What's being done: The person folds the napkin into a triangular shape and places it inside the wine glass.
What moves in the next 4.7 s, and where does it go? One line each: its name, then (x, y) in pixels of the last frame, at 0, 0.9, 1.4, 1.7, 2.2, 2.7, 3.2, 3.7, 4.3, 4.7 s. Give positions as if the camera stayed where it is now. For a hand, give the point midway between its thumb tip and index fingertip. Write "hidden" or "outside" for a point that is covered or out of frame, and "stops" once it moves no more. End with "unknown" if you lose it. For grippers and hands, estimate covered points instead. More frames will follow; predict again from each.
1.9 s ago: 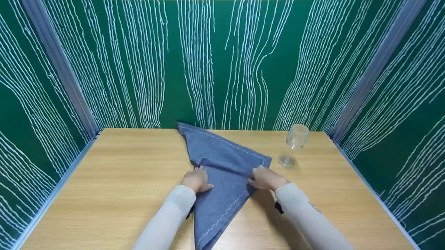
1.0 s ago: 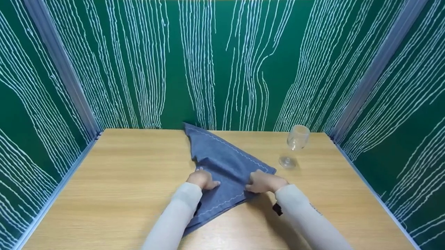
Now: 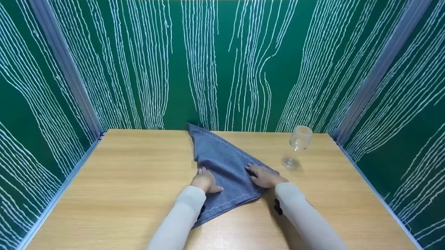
left hand: (224, 178) (223, 179) (221, 178) (222, 181) (232, 191) (227, 184) (224, 180) (221, 180) stops
right hand: (256, 170) (262, 174) (266, 180) (267, 184) (268, 183) (269, 185) (268, 186) (266, 187) (261, 166) (263, 167)

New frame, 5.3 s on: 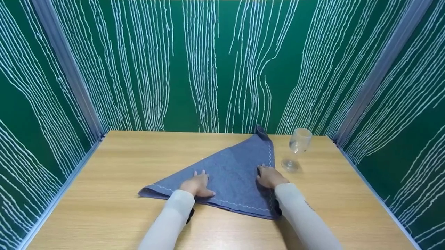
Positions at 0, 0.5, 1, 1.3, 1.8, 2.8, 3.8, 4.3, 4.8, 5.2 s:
left hand: (221, 182) (220, 179) (216, 175) (220, 180) (226, 187) (214, 177) (213, 179) (211, 179) (215, 187) (214, 190)
right hand: (267, 169) (267, 172) (264, 175) (264, 176) (263, 177) (258, 182) (257, 179) (256, 180) (256, 181) (256, 184)

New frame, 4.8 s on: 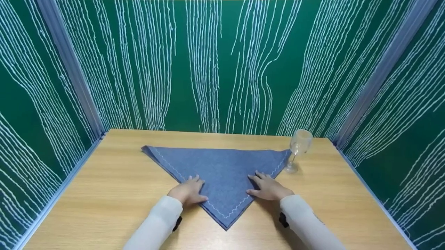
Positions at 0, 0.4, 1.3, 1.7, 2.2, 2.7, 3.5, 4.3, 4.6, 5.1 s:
left hand: (215, 187) (214, 190) (221, 205) (225, 219) (226, 224) (226, 221) (231, 221) unknown
right hand: (256, 182) (256, 184) (250, 198) (243, 213) (240, 222) (238, 225) (236, 219) stops

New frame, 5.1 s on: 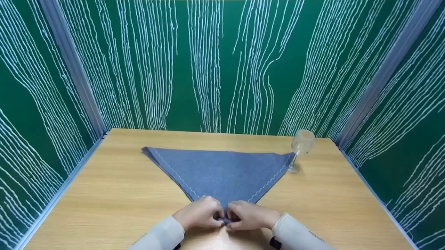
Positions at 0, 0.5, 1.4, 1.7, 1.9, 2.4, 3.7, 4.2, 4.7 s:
left hand: (232, 219) (232, 216) (231, 210) unknown
right hand: (238, 220) (237, 217) (238, 210) (240, 210) (240, 210) (240, 209) (241, 208) (241, 204) (243, 202)

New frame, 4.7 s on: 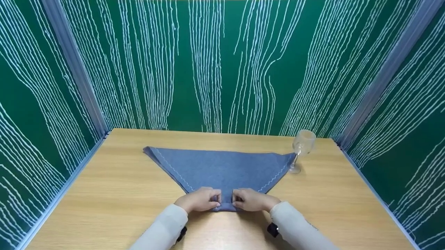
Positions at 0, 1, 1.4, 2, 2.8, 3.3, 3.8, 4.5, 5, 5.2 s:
blue-gray cloth napkin: (225, 177) (224, 186) (225, 186) (225, 186) (224, 185) (224, 185) (224, 184) (224, 184) (224, 188) (224, 190)
left hand: (229, 203) (229, 215) (228, 219) (228, 217) (229, 211) (230, 209) (229, 207) (227, 205) (228, 211) (228, 214)
right hand: (243, 202) (244, 214) (244, 214) (244, 214) (245, 211) (246, 215) (246, 207) (246, 204) (248, 211) (248, 213)

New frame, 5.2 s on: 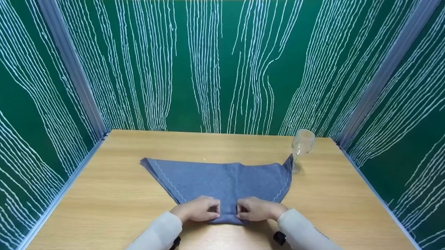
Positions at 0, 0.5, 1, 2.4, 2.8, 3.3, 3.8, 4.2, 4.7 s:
left hand: (228, 214) (228, 216) (227, 224) (227, 212) (226, 211) (226, 207) stops
right hand: (248, 214) (248, 216) (249, 216) (249, 216) (249, 216) (250, 208) stops

